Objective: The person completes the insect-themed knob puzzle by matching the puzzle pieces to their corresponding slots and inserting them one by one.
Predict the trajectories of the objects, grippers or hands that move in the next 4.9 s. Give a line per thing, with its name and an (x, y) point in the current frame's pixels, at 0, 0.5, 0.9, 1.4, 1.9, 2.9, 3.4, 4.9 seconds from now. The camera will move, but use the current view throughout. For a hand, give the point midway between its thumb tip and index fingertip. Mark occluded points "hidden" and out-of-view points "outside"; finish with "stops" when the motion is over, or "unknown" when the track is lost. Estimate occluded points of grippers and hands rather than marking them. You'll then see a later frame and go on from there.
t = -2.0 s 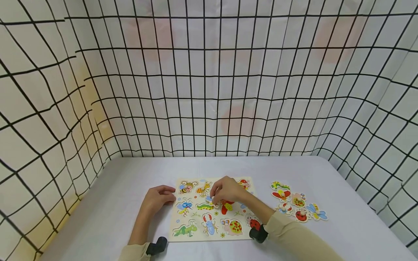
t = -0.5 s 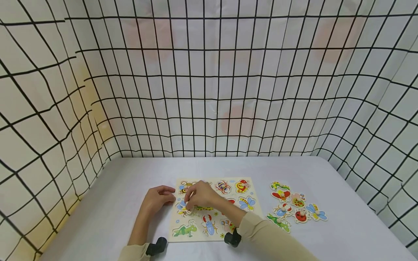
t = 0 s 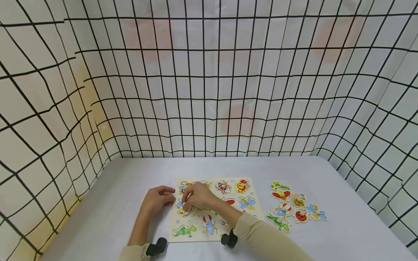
right hand: (187, 205) (185, 207) (185, 207) (186, 209) (186, 209) (188, 206) (197, 201) (233, 185)

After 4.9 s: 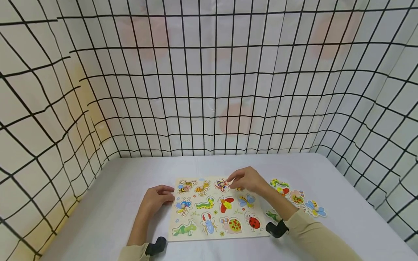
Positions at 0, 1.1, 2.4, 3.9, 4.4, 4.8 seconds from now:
right hand: (232, 183) (263, 173) (282, 179) stops

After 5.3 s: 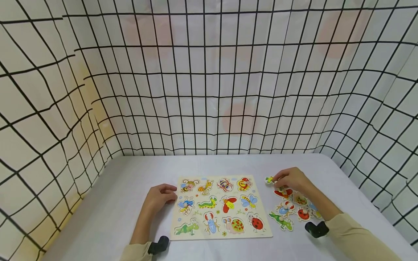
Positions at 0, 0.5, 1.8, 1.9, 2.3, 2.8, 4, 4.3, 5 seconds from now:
green caterpillar puzzle piece: (273, 181) (268, 183) (237, 191) (234, 192) (225, 195) (219, 197) (210, 204) stops
right hand: (276, 182) (269, 185) (239, 193) (237, 194) (227, 198) (221, 201) (214, 203) stops

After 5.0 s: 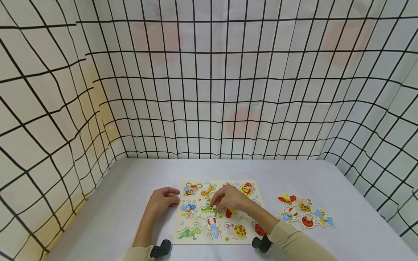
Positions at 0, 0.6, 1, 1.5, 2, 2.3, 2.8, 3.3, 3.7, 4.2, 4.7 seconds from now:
right hand: (216, 208) (214, 207) (213, 208) (212, 207) (212, 208) (212, 208) (218, 203) (230, 196) (242, 193) (258, 191) (275, 190)

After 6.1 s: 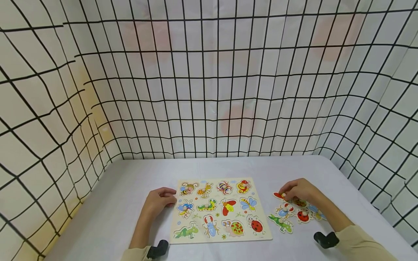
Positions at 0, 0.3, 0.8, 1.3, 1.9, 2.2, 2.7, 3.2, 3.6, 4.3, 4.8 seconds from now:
red-winged yellow insect puzzle piece: (283, 196) (283, 196) (282, 195) (276, 194) (264, 195) (258, 196) (251, 196) (242, 199) (235, 203) (229, 206) (228, 206)
right hand: (285, 195) (285, 195) (284, 194) (278, 194) (266, 196) (260, 196) (252, 196) (241, 198) (235, 201) (229, 203) (228, 204)

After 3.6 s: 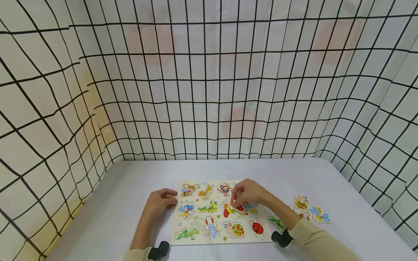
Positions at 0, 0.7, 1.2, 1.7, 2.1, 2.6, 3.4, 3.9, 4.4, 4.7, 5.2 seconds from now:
right hand: (235, 202) (230, 205) (229, 205) (230, 206) (230, 205) (230, 206) (230, 207) (232, 203) (240, 198) (245, 196) (254, 197)

